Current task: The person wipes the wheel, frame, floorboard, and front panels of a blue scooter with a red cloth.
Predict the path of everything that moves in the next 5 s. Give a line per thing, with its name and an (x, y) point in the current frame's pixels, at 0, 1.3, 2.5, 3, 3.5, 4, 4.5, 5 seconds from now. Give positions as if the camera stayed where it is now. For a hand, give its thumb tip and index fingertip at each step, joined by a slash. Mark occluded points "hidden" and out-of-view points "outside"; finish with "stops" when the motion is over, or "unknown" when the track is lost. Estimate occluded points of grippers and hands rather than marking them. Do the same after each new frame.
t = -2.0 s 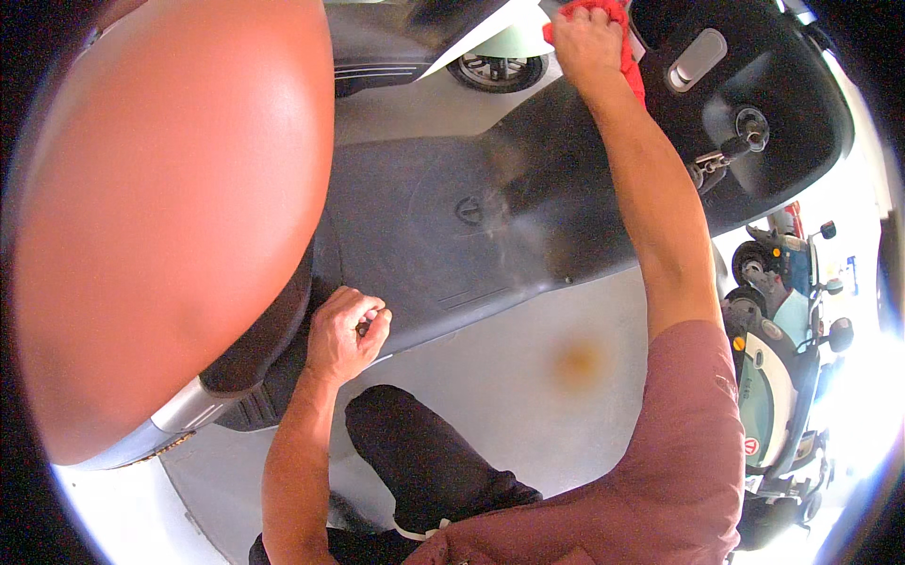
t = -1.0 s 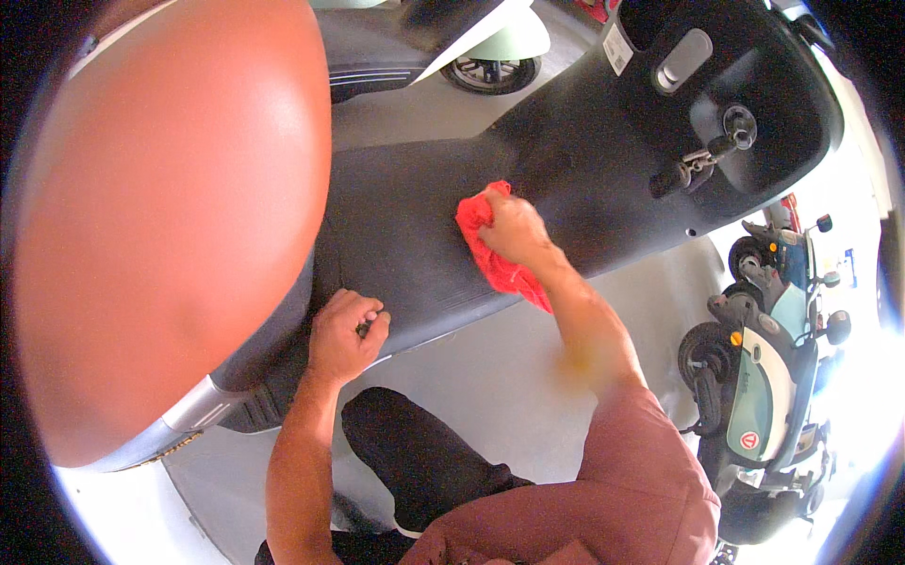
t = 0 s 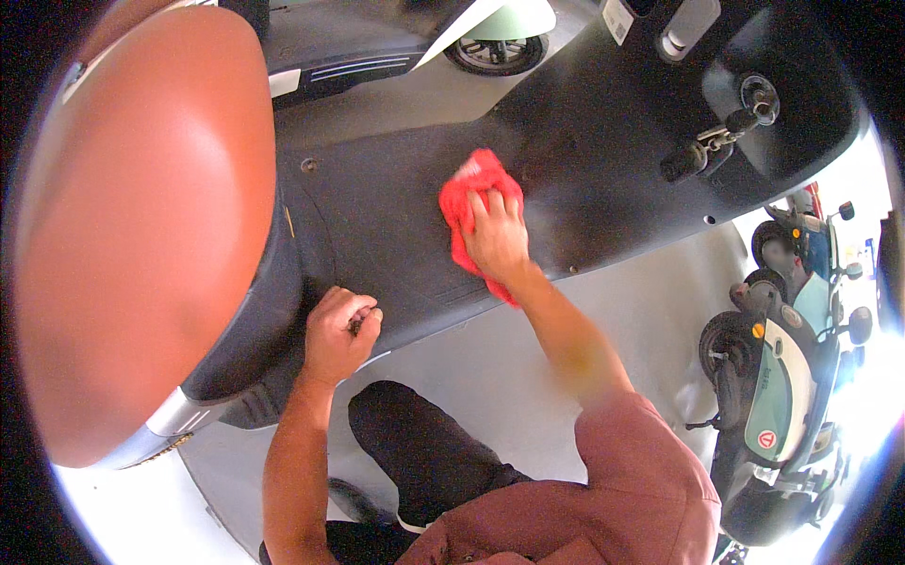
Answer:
red cloth: (478, 205) (385, 202) (497, 196) (600, 88) (625, 130) (645, 67) (672, 85) (699, 120)
right hand: (467, 220)/(470, 192) (374, 218)/(379, 182) (489, 206)/(486, 182) (574, 95)/(564, 75) (625, 180)/(610, 144) (637, 119)/(632, 72) (673, 135)/(681, 102) (701, 163)/(712, 125)

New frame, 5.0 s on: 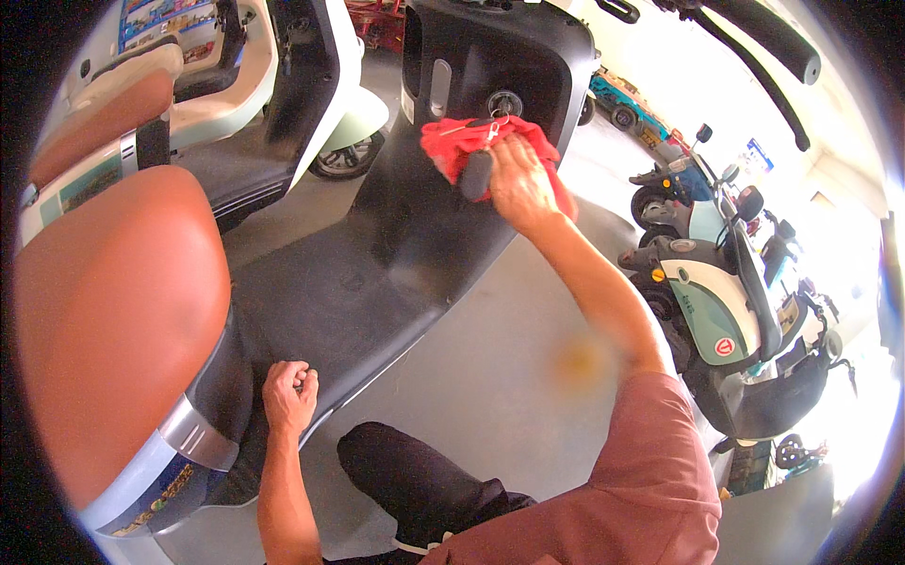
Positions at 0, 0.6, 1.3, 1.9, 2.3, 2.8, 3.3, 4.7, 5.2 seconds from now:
red cloth: (478, 147) (533, 148) (419, 242) (476, 106) (439, 163) (482, 155) (504, 99) (447, 156) (517, 95)
right hand: (491, 174)/(489, 144) (522, 161)/(516, 148) (440, 243)/(429, 221) (476, 109)/(492, 60) (435, 164)/(472, 115) (491, 169)/(469, 131) (518, 112)/(498, 81) (439, 176)/(451, 142) (526, 123)/(517, 83)

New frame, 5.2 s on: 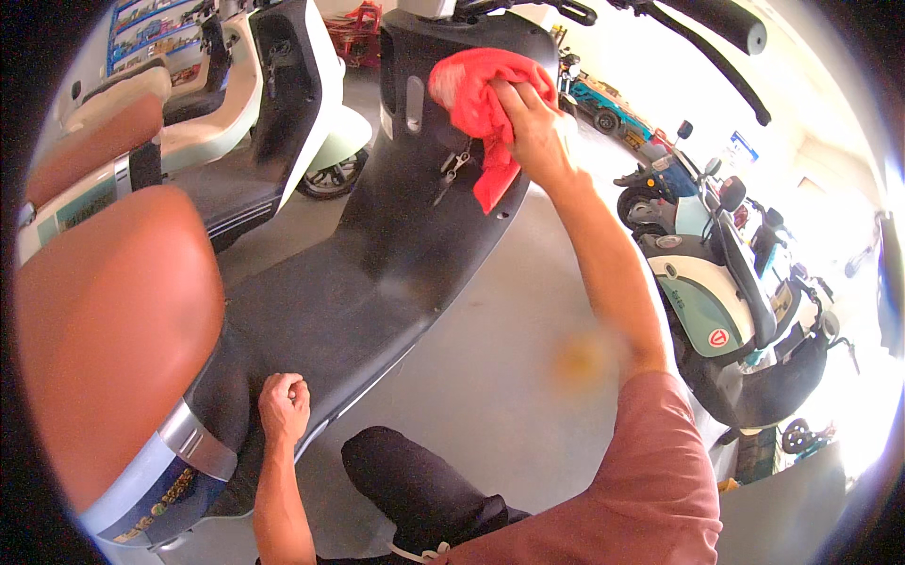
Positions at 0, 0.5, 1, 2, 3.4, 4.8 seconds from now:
red cloth: (486, 105) (485, 213) (508, 51) (485, 225) (408, 286) (479, 335)
left hand: (298, 384)/(297, 381) (297, 383)/(296, 380) (298, 382)/(297, 379) (295, 387)/(294, 383) (403, 298)/(363, 267) (447, 359)/(444, 312)
right hand: (497, 131)/(485, 94) (497, 233)/(501, 201) (537, 75)/(537, 49) (497, 236)/(498, 215) (416, 281)/(405, 263) (518, 287)/(506, 286)

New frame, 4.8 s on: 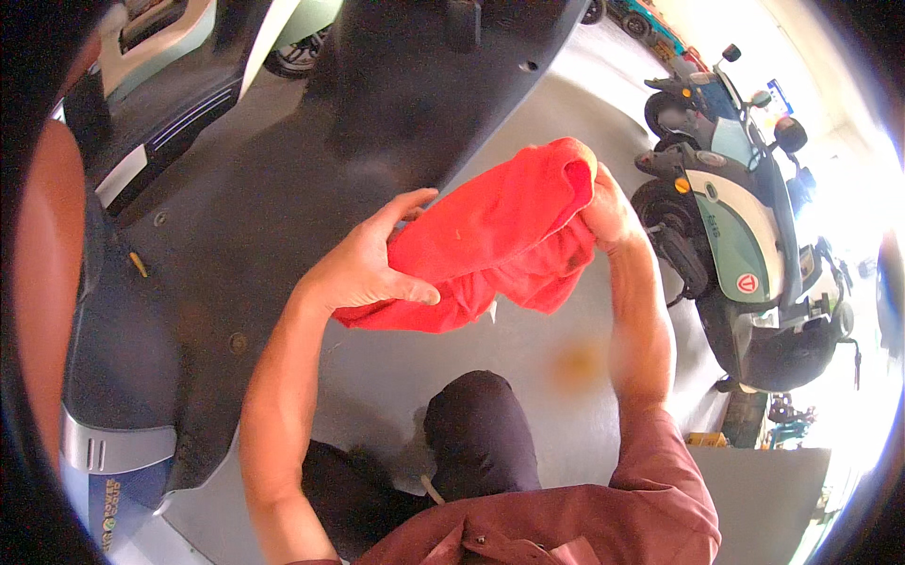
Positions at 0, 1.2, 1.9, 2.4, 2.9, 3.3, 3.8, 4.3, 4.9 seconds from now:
red cloth: (484, 237) (524, 244) (463, 235) (459, 255) (355, 243) (378, 253) (478, 256) (451, 253) (418, 267)
left hand: (434, 272)/(434, 200) (505, 137)/(535, 149) (357, 173)/(400, 145) (334, 226)/(338, 193) (310, 169)/(317, 139) (267, 181)/(274, 161) (337, 235)/(325, 163) (381, 228)/(360, 225) (380, 266)/(383, 231)
right hand: (548, 171)/(529, 168) (596, 227)/(579, 227) (532, 250)/(487, 215) (545, 203)/(542, 187) (471, 257)/(488, 199) (436, 259)/(427, 235) (522, 230)/(510, 206) (520, 205)/(515, 186) (456, 330)/(446, 274)

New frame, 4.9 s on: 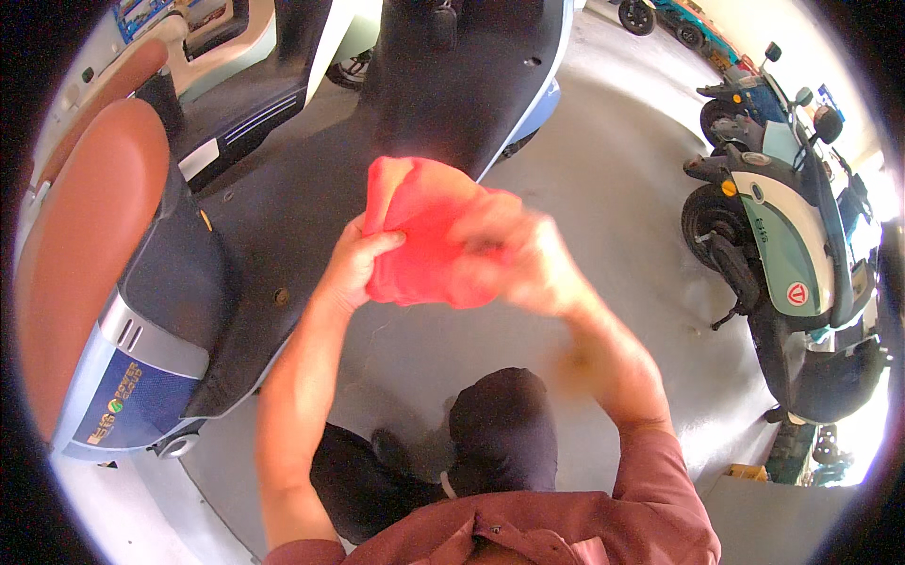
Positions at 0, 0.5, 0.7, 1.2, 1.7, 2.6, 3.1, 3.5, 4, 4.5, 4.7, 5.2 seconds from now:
red cloth: (436, 233) (437, 232) (440, 203) (375, 154) (321, 130) (388, 8) (385, 30) outside outside outside outside outside
left hand: (405, 232)/(413, 206) (393, 237)/(398, 209) (390, 220)/(368, 187) (396, 163)/(372, 145) (315, 126)/(311, 122) (416, 31)/(389, 4) (400, 26)/(396, 20) outside outside outside outside outside
right hand: (462, 288)/(455, 236) (477, 226)/(466, 209) (476, 195)/(468, 174) (377, 178)/(378, 150) (429, 201)/(415, 171) (399, 223)/(393, 195) (400, 227)/(391, 195) (397, 225)/(388, 195) (396, 221)/(387, 192) unknown

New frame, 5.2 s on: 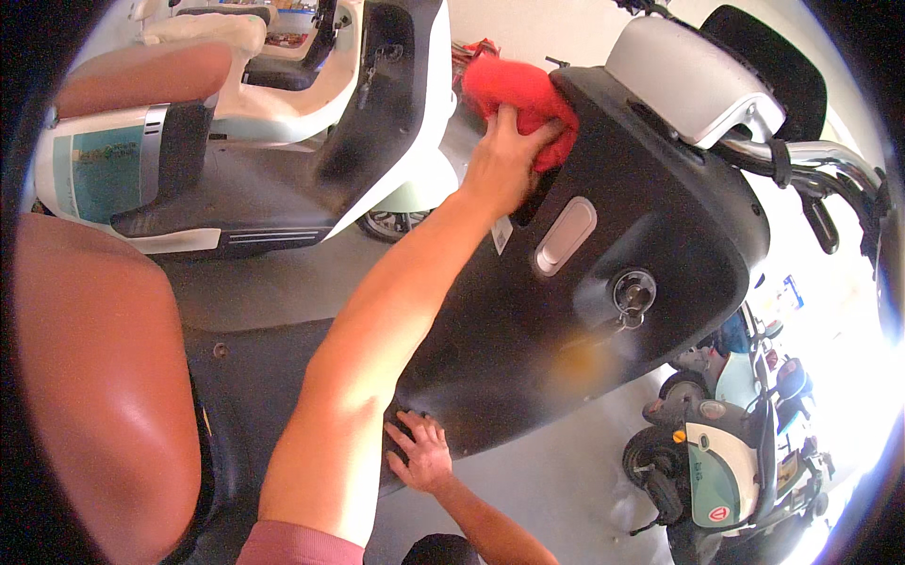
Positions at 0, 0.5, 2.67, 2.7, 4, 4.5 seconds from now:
red cloth: (523, 107) (507, 160) (258, 310) (254, 309) (196, 318) (190, 319)
left hand: (534, 157)/(561, 127) (510, 188)/(507, 182) (266, 302)/(249, 301) (263, 303)/(245, 302) (207, 323)/(187, 306) (197, 343)/(186, 323)

